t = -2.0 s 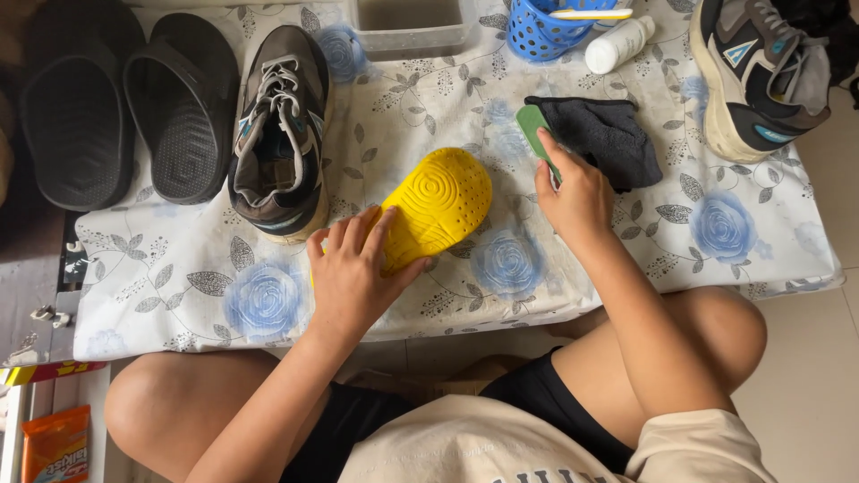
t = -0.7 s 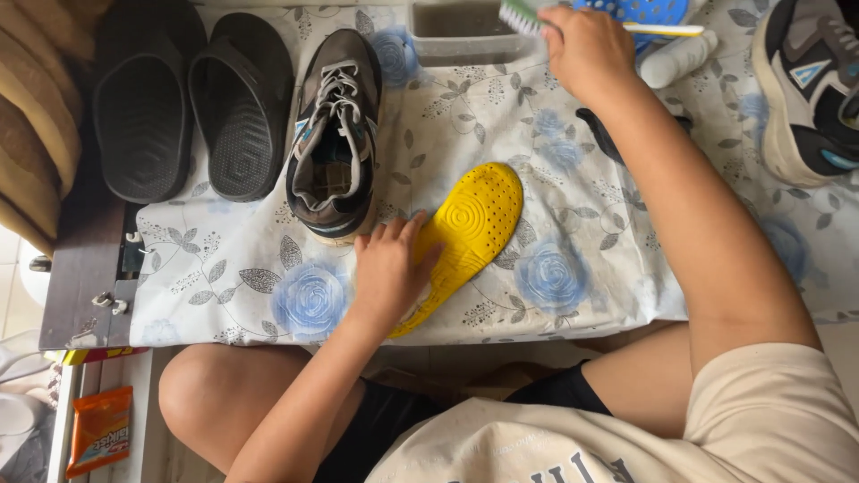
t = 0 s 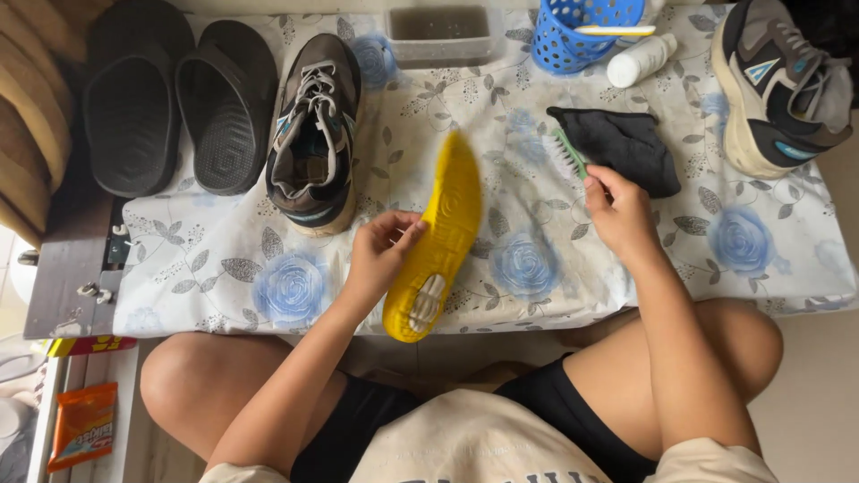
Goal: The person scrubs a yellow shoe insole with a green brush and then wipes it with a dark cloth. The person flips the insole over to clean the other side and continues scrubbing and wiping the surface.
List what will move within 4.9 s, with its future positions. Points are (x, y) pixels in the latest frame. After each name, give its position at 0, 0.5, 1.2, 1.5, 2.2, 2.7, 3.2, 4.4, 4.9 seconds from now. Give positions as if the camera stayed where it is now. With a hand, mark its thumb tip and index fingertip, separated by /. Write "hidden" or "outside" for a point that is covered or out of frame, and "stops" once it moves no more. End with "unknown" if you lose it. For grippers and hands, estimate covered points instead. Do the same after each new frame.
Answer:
yellow shoe insole: (440, 239) (427, 235) (436, 242) (440, 244) (441, 247) (449, 249) (442, 225) (423, 246) (426, 244)
green scrubbing brush: (578, 164) (524, 194) (486, 212) (503, 195) (508, 197) (491, 242) (568, 173) (506, 204) (476, 245)
left hand: (428, 226)/(427, 223) (422, 239)/(421, 228) (438, 255)/(435, 248) (441, 260)/(439, 250) (443, 264)/(439, 254) (451, 270)/(448, 260) (429, 273)/(440, 253) (450, 286)/(398, 238) (449, 285)/(397, 237)
right hand: (591, 182)/(588, 170) (542, 213)/(528, 186) (497, 238)/(480, 218) (510, 230)/(494, 206) (514, 230)/(499, 208) (508, 258)/(492, 239) (579, 196)/(583, 161) (503, 232)/(493, 207) (485, 267)/(475, 236)

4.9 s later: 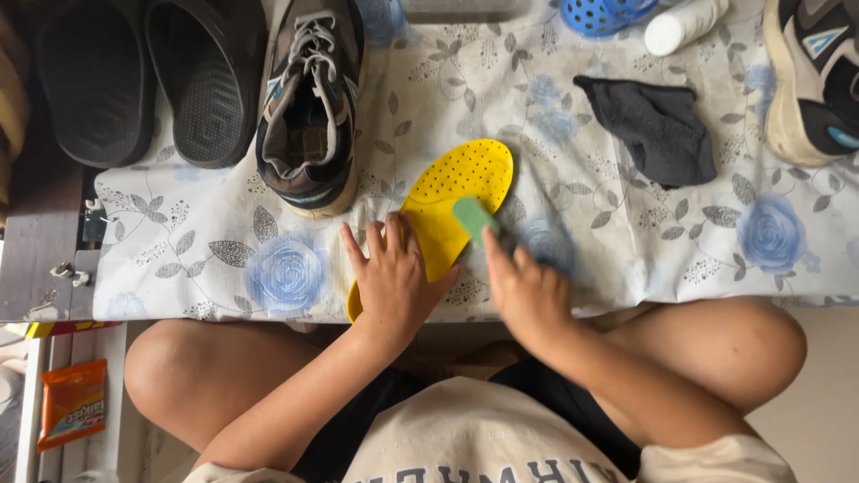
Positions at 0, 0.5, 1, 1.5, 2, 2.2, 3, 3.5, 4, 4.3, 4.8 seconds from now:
green scrubbing brush: (487, 229) (516, 200) (502, 205) (558, 167) (538, 187) (554, 179) (501, 188) (512, 170) (504, 181) (527, 176) (534, 194)
left hand: (457, 272)/(402, 218) (460, 270)/(407, 218) (468, 270)/(409, 217) (452, 276)/(415, 233) (447, 273)/(420, 223) (451, 274)/(428, 217) (456, 275)/(440, 223) stops
right hand: (496, 253)/(486, 219) (514, 241)/(508, 209) (504, 243)/(498, 211) (565, 192)/(564, 160) (551, 199)/(548, 181) (566, 177)/(575, 181) (498, 170)/(530, 175) (502, 162)/(533, 165) (501, 169)/(533, 177) (519, 170)/(551, 176) (529, 180)/(559, 180)

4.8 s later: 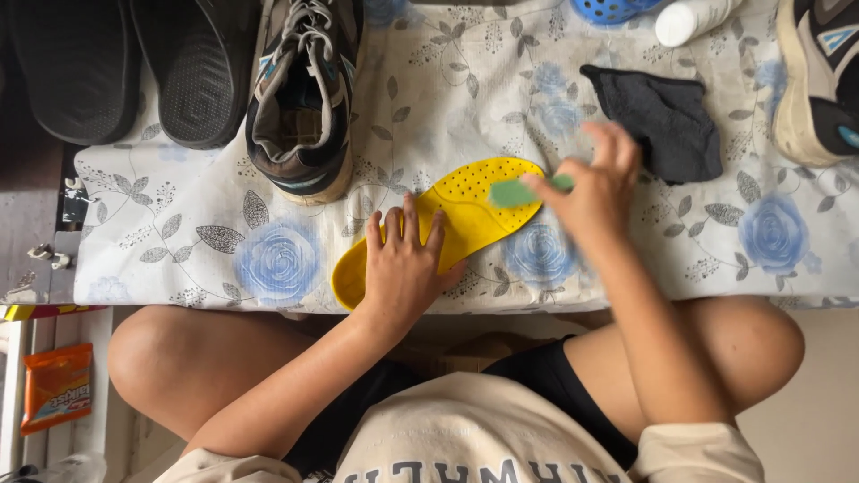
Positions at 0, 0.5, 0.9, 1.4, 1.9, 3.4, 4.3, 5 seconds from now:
green scrubbing brush: (536, 189) (558, 168) (520, 188) (568, 175) (526, 226) (577, 182) (552, 193) (525, 203)
right hand: (531, 175)/(562, 176) (545, 154)/(578, 168) (515, 168)/(551, 178) (550, 171)/(589, 189) (519, 209)/(552, 197) (548, 182)/(581, 177) (528, 170)/(563, 181) (501, 181)/(539, 189)

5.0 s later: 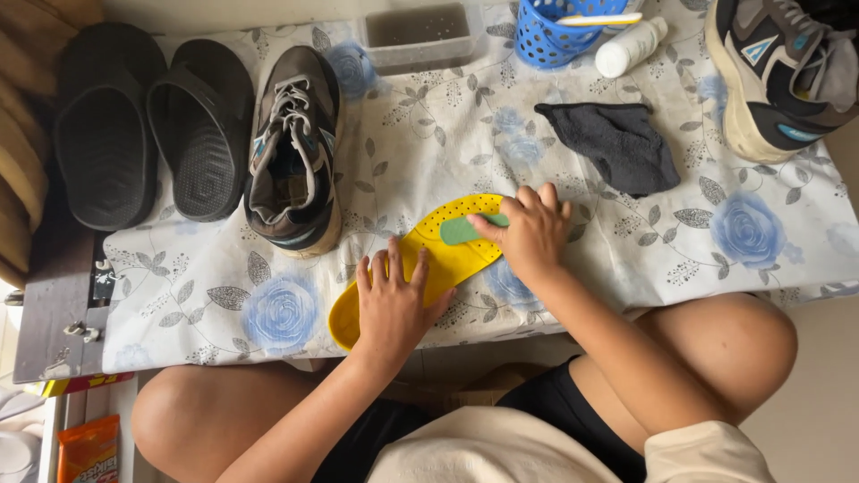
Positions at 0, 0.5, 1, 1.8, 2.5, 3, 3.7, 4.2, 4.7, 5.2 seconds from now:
green scrubbing brush: (481, 225) (501, 188) (457, 222) (562, 104) stops
dark grey cloth: (616, 144) (616, 144) (616, 144) (608, 132) (448, 229) (445, 221) (535, 182) (421, 246) (551, 167) (460, 217)
left hand: (452, 291)/(425, 255) (450, 290)/(423, 255) (449, 287)/(422, 252) (451, 293)/(413, 248) (453, 292)/(407, 252) (451, 293)/(403, 230) (455, 293)/(403, 226) (452, 290)/(398, 231) (455, 294)/(404, 226) (455, 291)/(406, 227)
right hand: (473, 212)/(511, 214) (485, 189)/(520, 193) (458, 204)/(491, 206) (619, 146)/(640, 125) (493, 258)/(461, 249) (475, 248)/(453, 227) (561, 186)/(552, 164) (442, 273)/(432, 265) (568, 192)/(556, 158) (483, 232)/(471, 217)

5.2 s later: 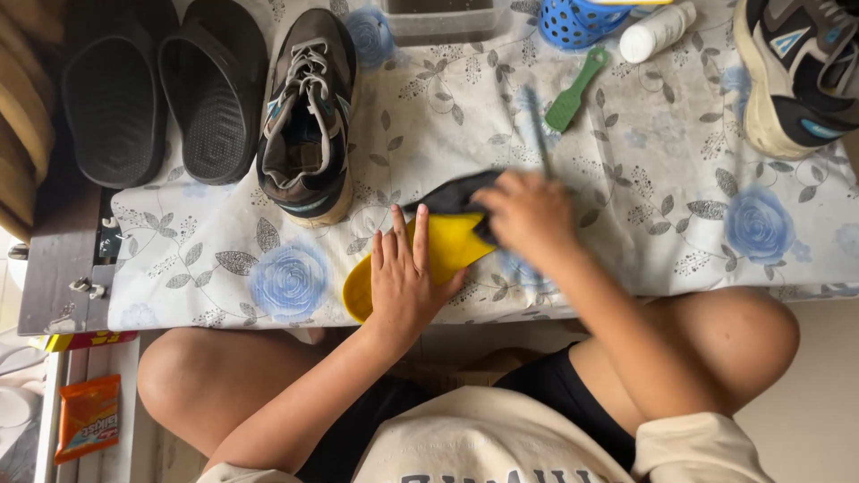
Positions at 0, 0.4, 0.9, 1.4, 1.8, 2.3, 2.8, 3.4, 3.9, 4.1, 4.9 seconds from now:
dark grey cloth: (472, 200) (523, 189) (477, 229) (477, 231) (561, 229) (505, 227) (532, 222) (538, 234) (578, 197) (557, 247) (574, 225)
left hand: (463, 275)/(419, 206) (463, 276)/(426, 208) (461, 274)/(426, 207) (462, 276)/(430, 208) (462, 274)/(429, 207) (463, 273)/(432, 209) (464, 275)/(432, 209) (464, 276)/(431, 209) (467, 274)/(430, 207) (464, 275)/(429, 207) (456, 264)/(437, 207)
right hand: (495, 217)/(483, 200) (522, 203)/(527, 175) (488, 227)/(481, 216) (469, 253)/(448, 242) (545, 227)/(534, 215) (491, 240)/(465, 228) (519, 226)/(492, 214) (540, 224)/(519, 212) (580, 190)/(573, 161) (506, 241)/(476, 226) (582, 205)/(564, 187)

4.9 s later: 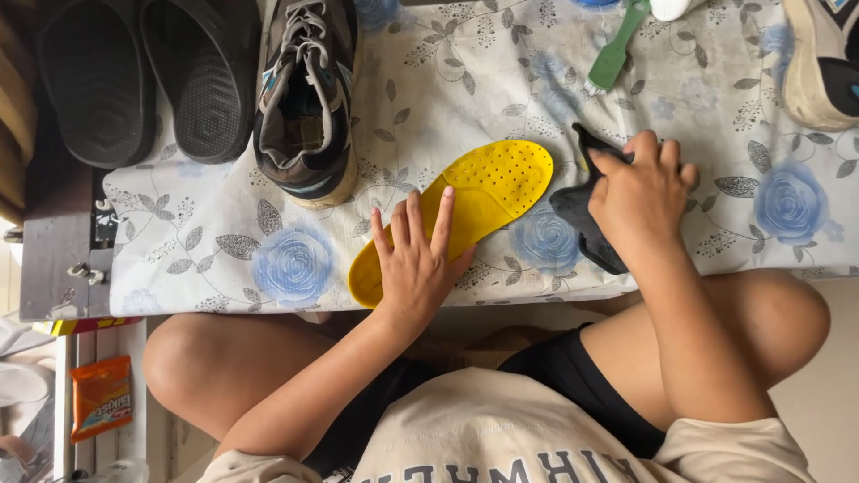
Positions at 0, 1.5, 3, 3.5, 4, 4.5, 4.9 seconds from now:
yellow shoe insole: (452, 216) (448, 219) (447, 224) (407, 161) (425, 199) (434, 226) (434, 224)
dark grey cloth: (595, 204) (589, 224) (627, 162) (566, 227) (595, 170) (571, 159) (565, 220)
left hand: (468, 247)/(449, 188) (470, 248)/(444, 184) (438, 224)/(444, 231) (373, 192)/(370, 188) (406, 214)/(412, 216) (465, 270)/(434, 194) (467, 263)/(430, 198)
right hand: (604, 182)/(585, 163) (533, 215)/(490, 199) (668, 127)/(671, 87) (477, 246)/(448, 231) (580, 147)/(566, 114) (564, 148)/(553, 118) (490, 208)/(478, 201)

